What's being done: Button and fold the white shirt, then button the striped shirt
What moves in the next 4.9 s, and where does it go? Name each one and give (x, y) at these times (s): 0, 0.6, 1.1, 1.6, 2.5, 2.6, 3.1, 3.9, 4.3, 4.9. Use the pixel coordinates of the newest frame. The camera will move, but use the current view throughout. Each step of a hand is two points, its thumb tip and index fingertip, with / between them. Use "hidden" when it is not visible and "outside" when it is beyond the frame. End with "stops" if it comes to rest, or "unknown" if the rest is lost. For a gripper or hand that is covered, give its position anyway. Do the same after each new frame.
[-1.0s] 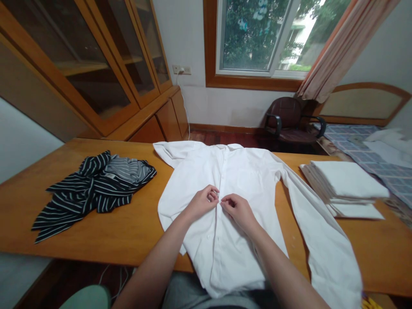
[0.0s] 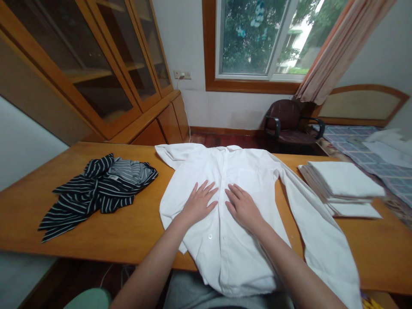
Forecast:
white button-up shirt: (222, 212) (222, 207) (221, 202) (221, 202) (220, 201) (220, 201) (219, 201) (218, 200) (218, 195) (217, 195)
left hand: (216, 202)/(219, 190) (210, 197)/(212, 184) (208, 189)/(210, 180) (188, 224)/(186, 229) (154, 232)/(155, 238) (150, 236)/(151, 240) (205, 195)/(207, 197) (216, 188)/(219, 179) unknown
right hand: (228, 202)/(226, 191) (227, 195)/(224, 185) (226, 189)/(223, 179) (227, 188)/(224, 180) (227, 189)/(224, 180) (227, 189)/(224, 180) (228, 188)/(224, 181) (232, 203)/(229, 206) (236, 229)/(239, 226) (224, 258)/(224, 243)

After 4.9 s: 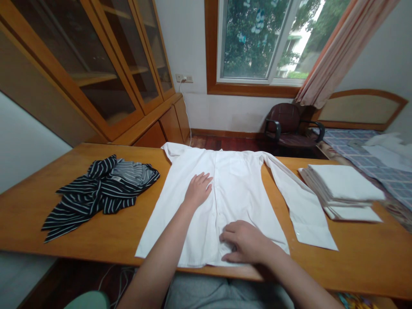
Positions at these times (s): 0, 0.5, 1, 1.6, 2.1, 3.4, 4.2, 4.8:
left hand: (210, 185)/(213, 179) (209, 185)/(213, 179) (209, 185)/(213, 179) (208, 181)/(213, 175) (211, 203)/(212, 204) (210, 209)/(212, 211) stops
right hand: (225, 260)/(225, 245) (229, 235)/(233, 241) (219, 217)/(214, 209) (221, 199)/(218, 188) (227, 194)/(222, 186) (220, 212)/(220, 208) (229, 210)/(224, 209) (229, 218)/(220, 206)

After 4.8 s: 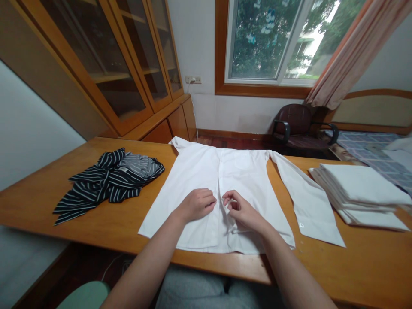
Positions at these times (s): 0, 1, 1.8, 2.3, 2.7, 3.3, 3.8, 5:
white button-up shirt: (221, 191) (221, 186) (221, 181) stops
left hand: (215, 203)/(214, 207) (216, 194)/(215, 197) (218, 187)/(218, 189) (219, 189)/(218, 191) (220, 190)/(218, 192) (220, 189)/(218, 192) stops
right hand: (232, 213)/(224, 201) (229, 196)/(228, 196) (226, 186)/(228, 187) (227, 189)/(229, 189) (226, 187)/(227, 189) (224, 190)/(224, 191) (224, 188)/(221, 189) (223, 188)/(223, 192)

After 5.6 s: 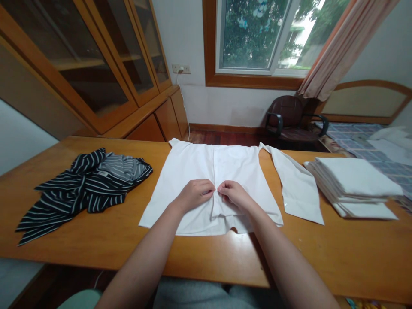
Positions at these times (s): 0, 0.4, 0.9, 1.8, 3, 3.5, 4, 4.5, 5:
left hand: (212, 191)/(215, 194) (212, 190)/(214, 193) (211, 189)/(216, 188) (206, 185)/(211, 174) (211, 200)/(212, 210) (213, 209)/(216, 211) (210, 219)/(210, 223) (208, 222)/(208, 225) (201, 198)/(207, 199)
right hand: (220, 191)/(220, 192) (220, 191)/(220, 192) (219, 188)/(219, 193) (238, 186)/(235, 178) (246, 218)/(241, 202) (258, 224)/(253, 224) (256, 199)/(251, 198) (267, 187)/(265, 183) (274, 192)/(272, 191)

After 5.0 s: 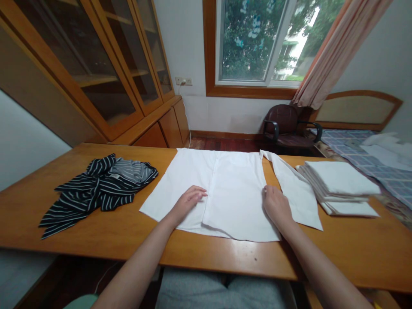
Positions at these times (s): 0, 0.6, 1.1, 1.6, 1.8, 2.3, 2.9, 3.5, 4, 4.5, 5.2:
white button-up shirt: (213, 188) (214, 188) (213, 188) (213, 188) (213, 189) (213, 189) (214, 189) (215, 197) (215, 206) stops
left hand: (201, 196)/(207, 198) (193, 195)/(193, 186) (195, 197)/(195, 185) (196, 200)/(193, 189) (194, 199)/(190, 188) (186, 194)/(184, 195) (186, 196)/(185, 198) (183, 208)/(183, 211) (180, 222)/(182, 225) (181, 224)/(182, 228) (189, 176)/(187, 169)
right hand: (267, 192)/(265, 192) (262, 192)/(257, 184) (209, 221)/(206, 202) (212, 219)/(210, 201) (222, 204)/(224, 193) (230, 199)/(230, 201) (231, 201)/(231, 204) (234, 212)/(233, 217) (237, 227)/(235, 232) (230, 200)/(230, 194) (229, 193)/(229, 183)

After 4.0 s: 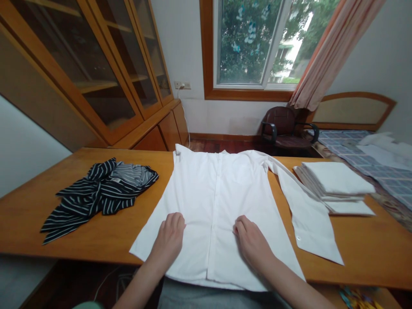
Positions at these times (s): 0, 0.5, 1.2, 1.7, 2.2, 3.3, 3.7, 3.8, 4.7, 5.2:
white button-up shirt: (216, 209) (216, 211) (215, 210) (215, 211) (216, 217) (215, 219) (214, 217) stops
left hand: (181, 225)/(183, 228) (182, 227)/(183, 231) (189, 179)/(187, 172) (170, 181)/(169, 174) (160, 194)/(162, 187) (145, 223)/(153, 213) (201, 182)/(200, 173) (205, 176)/(202, 167) unknown
right hand: (237, 229)/(236, 234) (230, 202)/(230, 196) (229, 195)/(229, 186) (229, 197)/(229, 188) (230, 207)/(227, 196) (224, 190)/(224, 179) (224, 190)/(224, 179) (224, 190)/(224, 179) (230, 168)/(235, 161) (238, 165)/(242, 158)

